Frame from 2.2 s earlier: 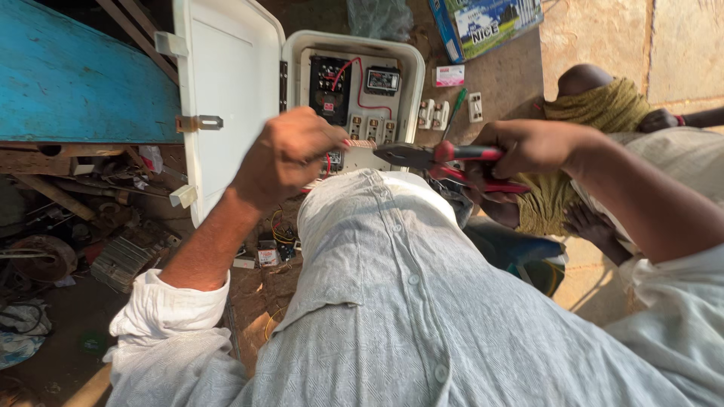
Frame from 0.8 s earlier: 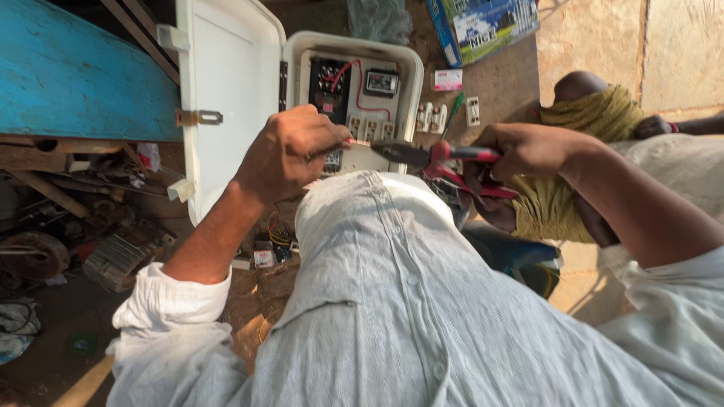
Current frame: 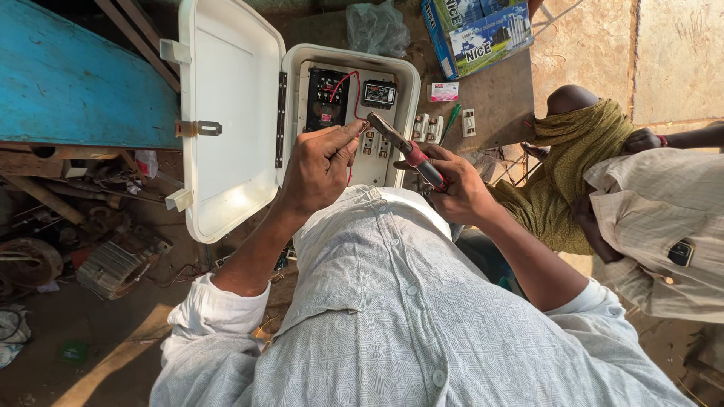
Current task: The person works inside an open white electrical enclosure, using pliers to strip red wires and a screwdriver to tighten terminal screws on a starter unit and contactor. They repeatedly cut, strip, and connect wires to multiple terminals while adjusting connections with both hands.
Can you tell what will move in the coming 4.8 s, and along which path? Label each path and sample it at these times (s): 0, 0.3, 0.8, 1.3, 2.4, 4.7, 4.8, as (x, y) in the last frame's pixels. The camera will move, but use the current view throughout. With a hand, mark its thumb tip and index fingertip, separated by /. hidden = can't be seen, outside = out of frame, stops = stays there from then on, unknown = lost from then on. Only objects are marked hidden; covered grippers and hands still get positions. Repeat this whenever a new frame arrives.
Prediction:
red and black handled pliers: (409, 151) (424, 152) (408, 164) (412, 163) (395, 156) (436, 95) (436, 95)
long red wire: (350, 172) (350, 130) (354, 131) (354, 136) (359, 132) (327, 166) (329, 171)
left hand: (354, 140)/(363, 120) (345, 134)/(355, 119) (350, 136)/(362, 117) (350, 140)/(356, 133) (358, 134)/(358, 127) (373, 167)/(374, 171) (378, 169)/(383, 173)
right hand: (427, 193)/(405, 169) (446, 198)/(418, 161) (452, 208)/(431, 194) (458, 205)/(414, 181) (412, 199)/(389, 167) unknown

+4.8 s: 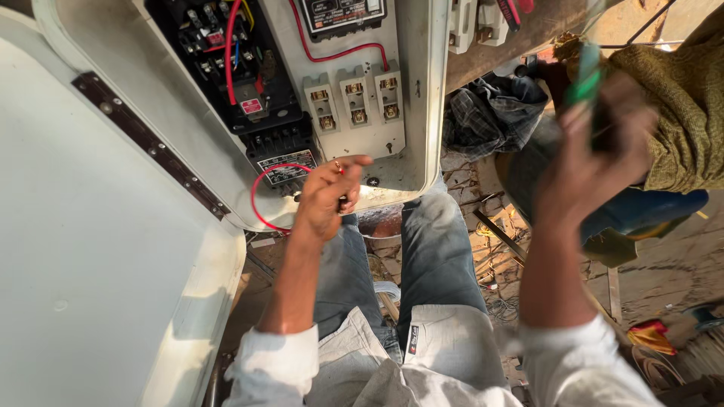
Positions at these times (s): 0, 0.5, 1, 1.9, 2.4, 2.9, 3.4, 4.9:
green-handled screwdriver: (587, 70) (403, 163) (406, 156) (389, 133) (398, 130) stops
long red wire: (253, 203) (290, 197) (300, 199) (288, 149) (291, 142) (292, 149) stops
left hand: (356, 165)/(368, 160) (389, 120)/(395, 121) (387, 123)/(395, 124) (386, 141)/(385, 122) (393, 139)/(390, 120) stops
right hand: (573, 102)/(579, 110) (406, 176)/(413, 164) (398, 177)/(418, 157) (369, 203)/(370, 181) (377, 192)/(376, 185) (390, 194)/(380, 179) (388, 200)/(383, 181) (392, 193)/(385, 179)

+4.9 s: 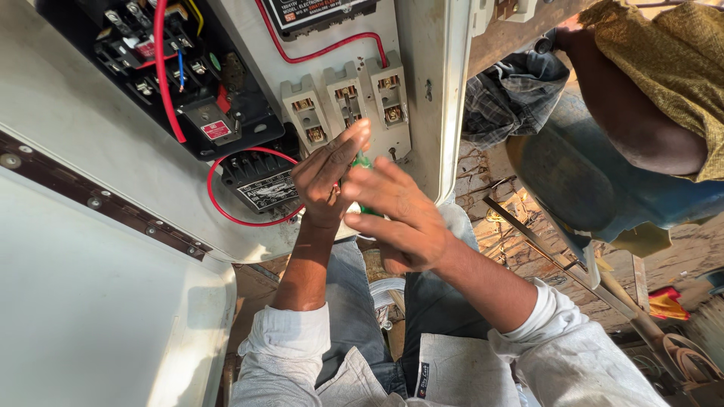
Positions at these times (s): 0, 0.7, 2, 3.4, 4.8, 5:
green-handled screwdriver: (360, 165) (364, 173) (313, 180) stops
long red wire: (210, 192) (209, 191) (190, 208) stops
left hand: (357, 153)/(357, 128) (355, 146)/(349, 130) (314, 166)/(310, 139) (313, 171)/(309, 146) (311, 169)/(301, 147) (315, 158)/(303, 143)
right hand: (362, 226)/(348, 219) (362, 235)/(353, 230) (313, 237)/(306, 235) (310, 251)/(284, 247) (314, 252)/(284, 248) (320, 251)/(290, 238)

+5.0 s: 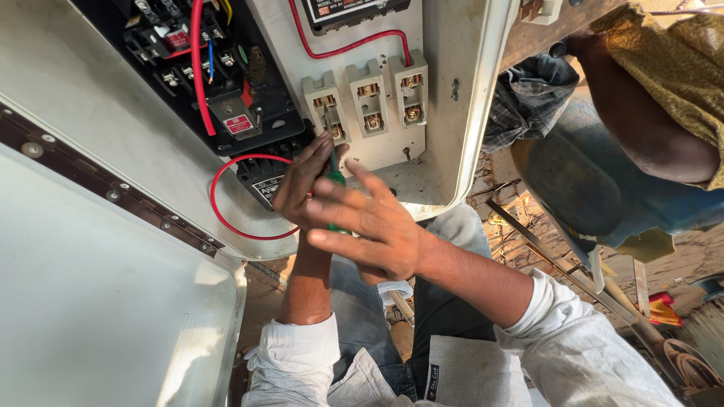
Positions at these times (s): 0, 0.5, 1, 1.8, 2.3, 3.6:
green-handled screwdriver: (335, 175) (339, 181) (338, 182) (339, 180) (334, 178) (435, 179)
long red wire: (213, 201) (213, 203) (198, 210) (204, 206) (207, 206) (173, 188)
left hand: (337, 155)/(326, 139) (328, 160)/(331, 139) (336, 166)/(335, 140) (338, 170)/(338, 136) (338, 166)/(335, 134) (361, 163)/(357, 159)
right hand: (342, 248)/(317, 234) (327, 241)/(323, 240) (334, 223)/(320, 230) (327, 225)/(324, 224) (316, 234)/(333, 217) (404, 160)/(414, 150)

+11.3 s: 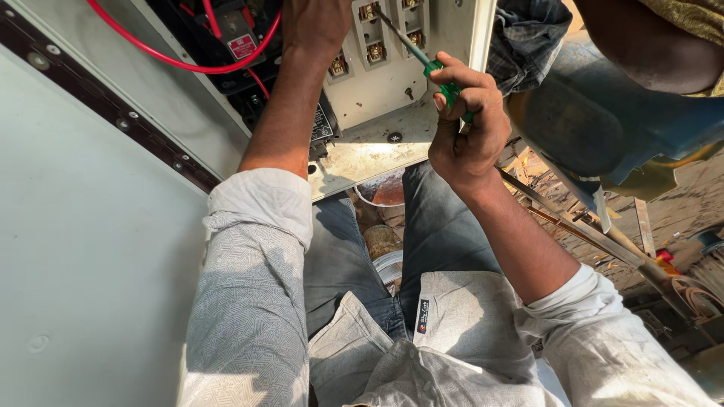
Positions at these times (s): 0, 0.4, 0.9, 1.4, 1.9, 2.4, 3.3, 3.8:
green-handled screwdriver: (432, 69) (413, 70) (406, 67) (414, 62) (408, 63) (411, 47) (397, 58) (402, 32)
long red wire: (175, 63) (172, 65) (160, 58) (184, 40) (174, 36) (174, 40) (182, 40) (185, 35)
right hand: (437, 91)/(454, 108) (423, 94)/(439, 113) (410, 87)/(422, 87) (416, 72)/(434, 65) (399, 74)/(437, 76) (404, 60)/(429, 54) (395, 60)/(409, 76) (402, 52)/(417, 54)

